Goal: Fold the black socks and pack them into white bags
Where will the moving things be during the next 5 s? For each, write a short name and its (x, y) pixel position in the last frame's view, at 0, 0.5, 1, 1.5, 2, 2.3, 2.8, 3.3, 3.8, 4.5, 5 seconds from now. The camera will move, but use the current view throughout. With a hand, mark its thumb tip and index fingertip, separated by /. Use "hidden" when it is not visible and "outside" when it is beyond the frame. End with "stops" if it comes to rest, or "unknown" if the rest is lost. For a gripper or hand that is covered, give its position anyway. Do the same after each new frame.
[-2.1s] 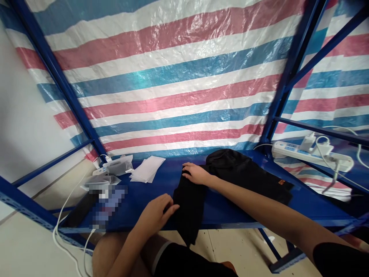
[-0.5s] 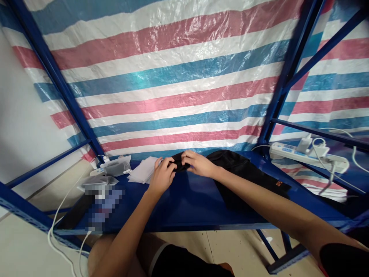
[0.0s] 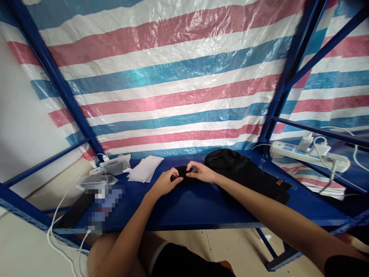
black sock: (183, 172) (185, 175) (184, 172) (183, 171) (183, 176) (183, 171) (189, 165) (185, 169) (190, 173) (186, 171) (188, 170)
white translucent bag: (146, 168) (146, 168) (146, 168) (146, 168) (146, 168) (146, 168) (149, 166) (171, 161) (177, 163) (173, 172) (179, 173)
left hand: (183, 179)/(179, 178) (182, 184)/(183, 176) (180, 178)/(181, 171) (180, 175)/(181, 169) (181, 181)/(182, 171) (171, 172)/(173, 162) (152, 170)/(154, 166) (168, 171)/(171, 159) (177, 178)/(186, 165) (176, 179)/(179, 167) (181, 179)/(186, 170)
right hand: (186, 175)/(188, 171) (191, 185)/(187, 176) (189, 178)/(186, 170) (188, 173)/(186, 168) (189, 174)/(188, 171) (189, 176)/(192, 170) (197, 169)/(197, 167) (191, 168)/(195, 168) (192, 167)/(192, 169) (193, 175)/(186, 166) (190, 174)/(187, 168)

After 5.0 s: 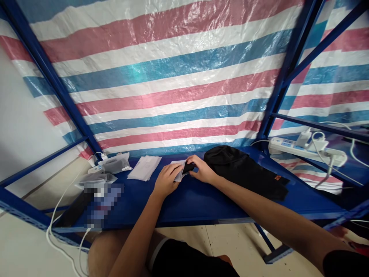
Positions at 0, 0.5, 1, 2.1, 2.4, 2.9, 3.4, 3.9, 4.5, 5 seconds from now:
black sock: (187, 167) (184, 164) (180, 161) hidden hidden hidden (185, 160) (172, 149) hidden hidden
white translucent bag: (178, 170) (177, 166) (178, 165) (178, 167) (179, 168) (179, 167) (184, 160) (171, 149) (135, 159) (133, 159)
white translucent bag: (145, 168) (145, 168) (145, 168) (145, 168) (145, 168) (145, 168) (148, 165) (176, 171) (178, 168) (170, 168)
left hand: (180, 176)/(185, 167) (177, 168)/(181, 164) (169, 164)/(172, 160) (183, 171)/(183, 169) (180, 172)/(181, 171) (180, 172)/(182, 172) (145, 166)/(143, 164) (164, 175)/(167, 171) (170, 178)/(169, 168) (186, 180)/(183, 171)
right hand: (189, 171)/(186, 165) (187, 169)/(184, 161) (188, 167)/(185, 161) (186, 171)/(183, 168) (187, 171)/(183, 168) (188, 171)/(185, 173) (201, 153)/(202, 155) (186, 146)/(188, 148) (136, 158)/(141, 159) (205, 161)/(208, 155)

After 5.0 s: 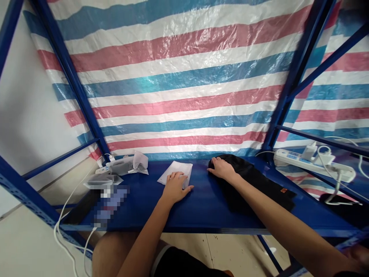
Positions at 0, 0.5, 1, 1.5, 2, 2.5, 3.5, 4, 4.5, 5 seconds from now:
black sock: (253, 178) (229, 197) (216, 200) (209, 196) (194, 204) (194, 185) (197, 174) (196, 173) (195, 172) (197, 176)
white translucent bag: (176, 172) (168, 170) stops
left hand: (191, 185)/(188, 177) (184, 193)/(191, 179) (178, 225)/(188, 223) (176, 177)/(177, 174) (179, 240)/(197, 222) (187, 173)/(186, 172) (192, 183)/(196, 178) (186, 173)/(189, 172) (190, 176)/(194, 175) (195, 179)/(196, 175)
right hand: (209, 168)/(212, 163) (204, 184)/(196, 179) (247, 224)/(235, 218) (220, 175)/(219, 174) (203, 193)/(195, 188) (191, 167)/(189, 170) (200, 182)/(195, 180) (198, 175)/(198, 170) (197, 176)/(192, 172) (198, 177)/(198, 176)

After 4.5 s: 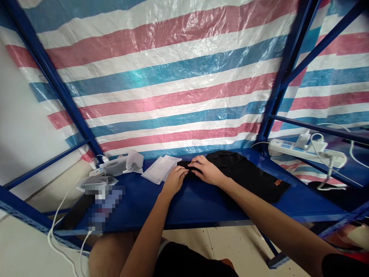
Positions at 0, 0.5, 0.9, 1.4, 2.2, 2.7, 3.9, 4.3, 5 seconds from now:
black sock: (188, 169) (191, 173) (194, 173) (191, 173) (192, 161) (187, 161) (186, 165) (186, 165) (186, 161)
white translucent bag: (160, 169) (160, 169) (160, 169) (160, 169) (162, 166) (175, 159) (177, 165) (177, 165) (176, 172)
left hand: (186, 172)/(190, 171) (190, 176)/(191, 171) (189, 170)/(190, 169) (188, 171)/(187, 169) (160, 170)/(162, 164) (171, 168)/(172, 157) (183, 173)/(177, 155) (181, 173)/(179, 156) (185, 172)/(176, 155)
right hand: (193, 172)/(188, 168) (194, 172)/(194, 172) (193, 169)/(196, 173) (191, 181)/(187, 167) (192, 167)/(194, 159) (190, 168)/(189, 157) (190, 171)/(190, 162) (191, 168)/(190, 161) (188, 169)/(186, 159)

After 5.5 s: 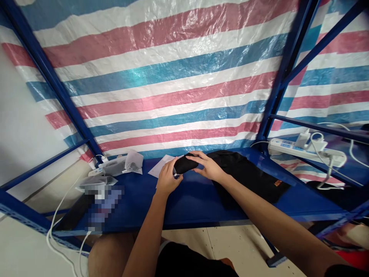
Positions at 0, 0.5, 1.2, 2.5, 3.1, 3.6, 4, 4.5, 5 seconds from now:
black sock: (185, 164) (188, 170) (184, 164) hidden (186, 165) (173, 152) hidden hidden hidden
black sock: (248, 177) (248, 177) (248, 177) (248, 177) (248, 177) (248, 177) (248, 177) (244, 176) (204, 183)
white translucent bag: (175, 171) (183, 175) (180, 171) (192, 163) (184, 165) (173, 152) (160, 155) (144, 160) (144, 160)
flat white bags: (159, 167) (159, 167) (159, 167) (159, 167) (159, 167) (169, 170) (175, 166) (159, 167) (162, 168)
left hand: (180, 173)/(178, 157) (189, 177)/(189, 162) (177, 167)/(181, 161) (183, 172)/(185, 173) (169, 163)/(169, 165) (173, 174)/(171, 171) (177, 179)/(178, 169) (173, 171)/(171, 165) (196, 227)/(195, 205)
right hand: (193, 169)/(187, 157) (191, 175)/(187, 165) (188, 174)/(183, 163) (187, 174)/(183, 171) (201, 156)/(200, 157) (187, 144)/(190, 146) unknown

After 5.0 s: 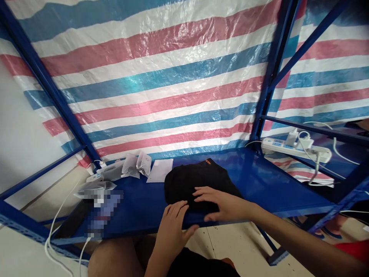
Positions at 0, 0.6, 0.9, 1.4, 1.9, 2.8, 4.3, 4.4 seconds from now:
black sock: (201, 183) (199, 183) (195, 181) (206, 207) (193, 186) (194, 171) (192, 179) (193, 177)
left hand: (196, 227)/(193, 205) (171, 178)/(175, 176) (173, 177)/(175, 175) (219, 254)/(222, 228) (186, 174)/(180, 178) (189, 183)/(192, 179) (183, 173)/(184, 173) (182, 170)/(184, 170)
right hand: (208, 222)/(194, 201) (214, 166)/(211, 166) (206, 163)/(204, 162) (185, 189)/(180, 182) (192, 160)/(193, 166) (202, 180)/(197, 176) (191, 171)/(193, 167) (191, 166)/(189, 163)

